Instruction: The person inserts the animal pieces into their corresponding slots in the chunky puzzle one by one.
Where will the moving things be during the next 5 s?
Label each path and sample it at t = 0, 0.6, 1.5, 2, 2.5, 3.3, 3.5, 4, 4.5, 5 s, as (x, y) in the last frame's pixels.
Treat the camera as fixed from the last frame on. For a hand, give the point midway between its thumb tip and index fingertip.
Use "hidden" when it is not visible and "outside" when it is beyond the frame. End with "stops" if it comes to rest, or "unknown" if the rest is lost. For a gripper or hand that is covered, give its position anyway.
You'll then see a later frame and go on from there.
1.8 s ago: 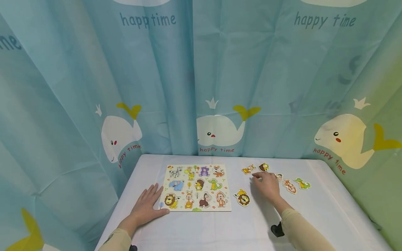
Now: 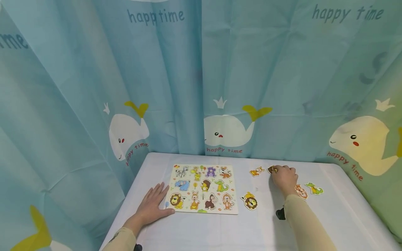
brown hedgehog puzzle piece: (273, 169) (271, 172) (270, 174) (266, 178) (264, 181) (263, 181) (263, 182) (263, 184) stops
right hand: (276, 171) (274, 173) (273, 174) (268, 179) (266, 183) (266, 182) (266, 184) (264, 184) (264, 185) (262, 182)

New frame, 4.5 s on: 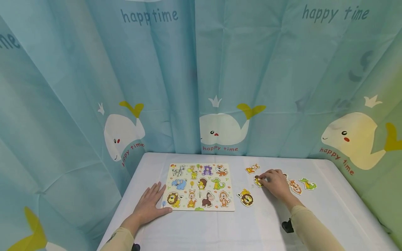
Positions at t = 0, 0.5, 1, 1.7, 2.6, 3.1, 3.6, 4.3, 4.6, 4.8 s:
brown hedgehog puzzle piece: (258, 181) (256, 180) (246, 178) (232, 179) (218, 181) (212, 183) (208, 183) (203, 184) stops
right hand: (260, 181) (258, 179) (248, 177) (232, 178) (219, 181) (213, 181) (209, 182) (204, 182) stops

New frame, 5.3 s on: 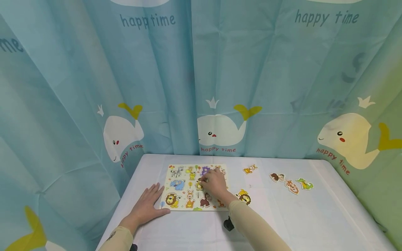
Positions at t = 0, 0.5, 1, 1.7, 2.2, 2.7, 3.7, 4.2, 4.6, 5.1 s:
right hand: (200, 183) (200, 184) (200, 185) (200, 185) (202, 182) (217, 171) (269, 173) (292, 176) (308, 179) (311, 184)

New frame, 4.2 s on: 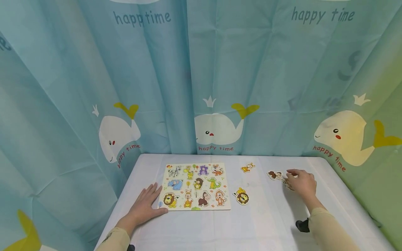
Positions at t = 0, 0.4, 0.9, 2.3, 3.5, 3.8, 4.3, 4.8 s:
green crocodile puzzle piece: (302, 181) (302, 181) (300, 180) (299, 182) (289, 178) (278, 174) (262, 173) (247, 176)
right hand: (289, 174) (305, 177) (308, 182) (305, 184) (295, 178) (283, 176) (265, 173) (249, 176)

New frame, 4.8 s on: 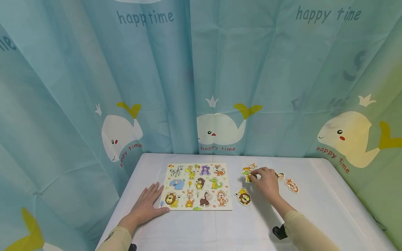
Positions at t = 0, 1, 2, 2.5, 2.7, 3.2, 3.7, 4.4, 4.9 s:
green crocodile puzzle piece: (249, 176) (223, 182) (215, 183) stops
right hand: (251, 177) (225, 181) (217, 184) stops

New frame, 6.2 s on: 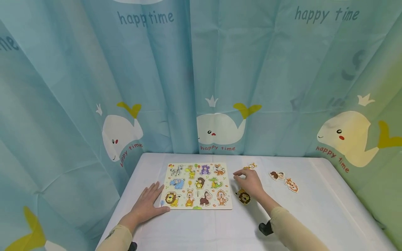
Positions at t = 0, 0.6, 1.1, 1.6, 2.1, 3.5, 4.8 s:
right hand: (234, 177) (243, 184) (245, 193) (244, 197) (244, 197) (246, 193) (246, 194)

